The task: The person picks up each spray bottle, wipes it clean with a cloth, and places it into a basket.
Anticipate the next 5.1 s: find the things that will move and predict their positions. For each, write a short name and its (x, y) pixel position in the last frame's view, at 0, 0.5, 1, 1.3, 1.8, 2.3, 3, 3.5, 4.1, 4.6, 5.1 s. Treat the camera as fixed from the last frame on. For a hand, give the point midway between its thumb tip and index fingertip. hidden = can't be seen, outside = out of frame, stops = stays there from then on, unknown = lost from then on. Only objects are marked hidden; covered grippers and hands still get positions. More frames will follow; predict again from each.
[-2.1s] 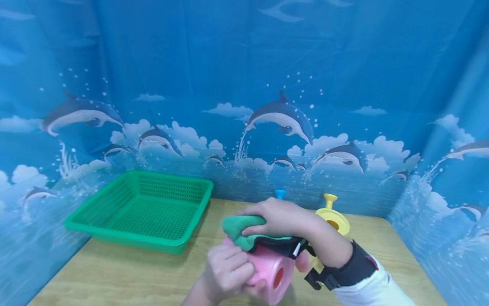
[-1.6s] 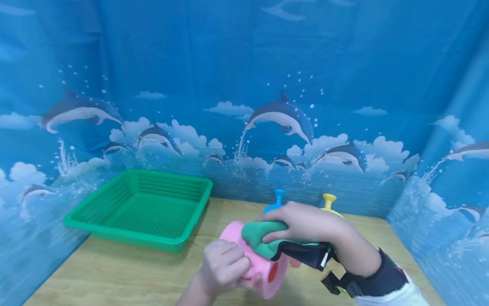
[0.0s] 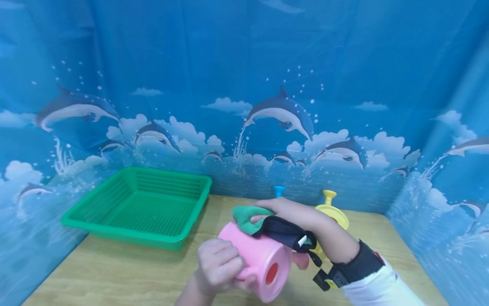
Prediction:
pink watering can: (256, 255) (246, 249) (246, 250) (252, 254) (259, 257) (249, 250) (253, 254) (256, 257) (249, 254) (250, 254) (244, 249)
green cloth with black backing: (268, 224) (288, 232) (287, 233) (273, 227) (275, 226) (276, 225) (284, 230) (287, 233) (291, 236) (303, 249) (307, 231)
left hand: (244, 274) (237, 268) (237, 269) (241, 274) (246, 277) (237, 268) (243, 273) (242, 275) (227, 268) (229, 267) (230, 261)
right hand: (247, 213) (263, 223) (261, 225) (251, 220) unknown

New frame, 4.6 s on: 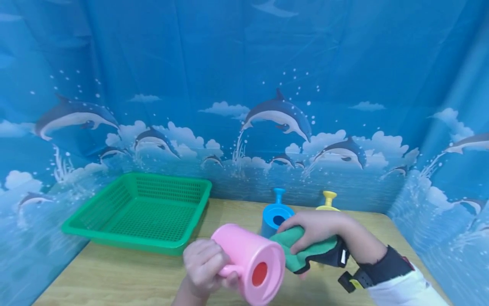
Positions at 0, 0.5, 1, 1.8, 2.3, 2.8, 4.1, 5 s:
pink watering can: (248, 258) (243, 253) (234, 246) (225, 242) (202, 234) (178, 222) (128, 198) (105, 192)
green cloth with black backing: (303, 251) (307, 232) (311, 234) (315, 251) stops
left hand: (228, 272) (229, 265) (222, 258) (209, 248) (179, 232) (153, 217) (88, 196) (64, 194)
right hand: (281, 246) (292, 215) (303, 215) (310, 229) (309, 233) (310, 234) stops

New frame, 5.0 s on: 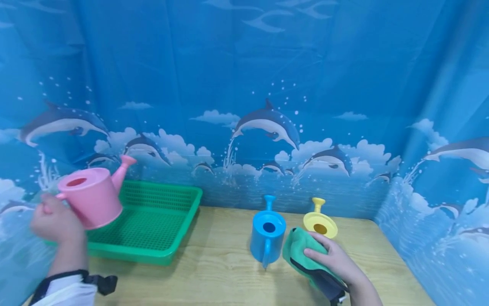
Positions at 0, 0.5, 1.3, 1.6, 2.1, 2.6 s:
pink watering can: (92, 199) (85, 203) (83, 212) (84, 210) (88, 209) (91, 211)
left hand: (48, 201) (43, 207) (42, 213) (44, 212) (56, 208) (61, 209)

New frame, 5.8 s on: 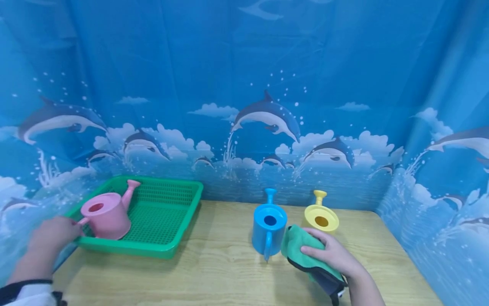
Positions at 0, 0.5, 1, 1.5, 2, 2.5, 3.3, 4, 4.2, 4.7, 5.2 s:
green cloth with black backing: (306, 256) (305, 256) (306, 256) (309, 254) (310, 252) (311, 249) stops
right hand: (299, 239) (299, 239) (301, 238) (304, 236) (305, 235) (306, 232) (309, 230) stops

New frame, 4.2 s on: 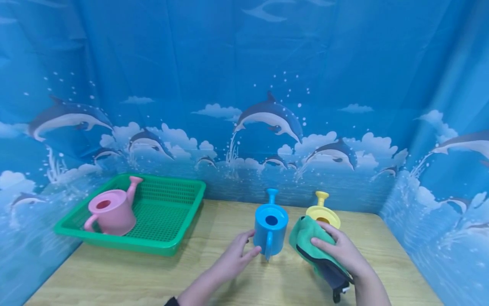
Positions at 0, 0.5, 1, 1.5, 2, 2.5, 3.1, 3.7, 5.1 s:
green cloth with black backing: (313, 247) (314, 247) (314, 247) (315, 247) (315, 246) (316, 246) (315, 244) (305, 250) (274, 255)
blue watering can: (270, 229) (270, 229) (270, 229) (271, 228) (269, 230) (268, 230) (262, 235) (263, 242) (259, 230)
left hand: (257, 239) (268, 244) (271, 247) (273, 251) (268, 244) (265, 233) (251, 222) (246, 227) (253, 234)
right hand: (310, 230) (310, 230) (310, 229) (311, 228) (312, 228) (313, 228) (312, 224) (301, 225) (265, 247)

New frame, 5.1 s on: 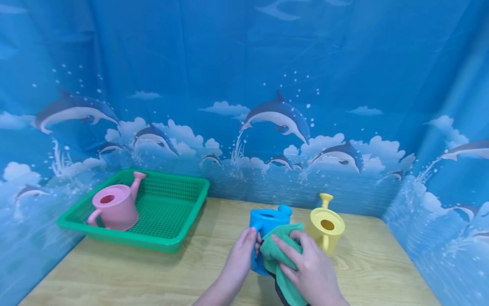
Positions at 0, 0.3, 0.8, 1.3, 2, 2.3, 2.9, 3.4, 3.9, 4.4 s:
green cloth with black backing: (280, 257) (278, 265) (278, 266) (292, 250) (273, 272) (277, 268) (293, 253) (286, 261) (287, 275) (305, 251)
blue watering can: (266, 230) (266, 230) (267, 230) (270, 246) (260, 228) (264, 228) (271, 245) (265, 234) (265, 234) (276, 247)
left hand: (258, 234) (252, 229) (253, 231) (263, 240) (240, 225) (244, 227) (259, 238) (245, 231) (242, 228) (255, 237)
right hand: (271, 248) (269, 261) (270, 262) (289, 238) (265, 274) (267, 264) (293, 240) (279, 255) (279, 274) (302, 233)

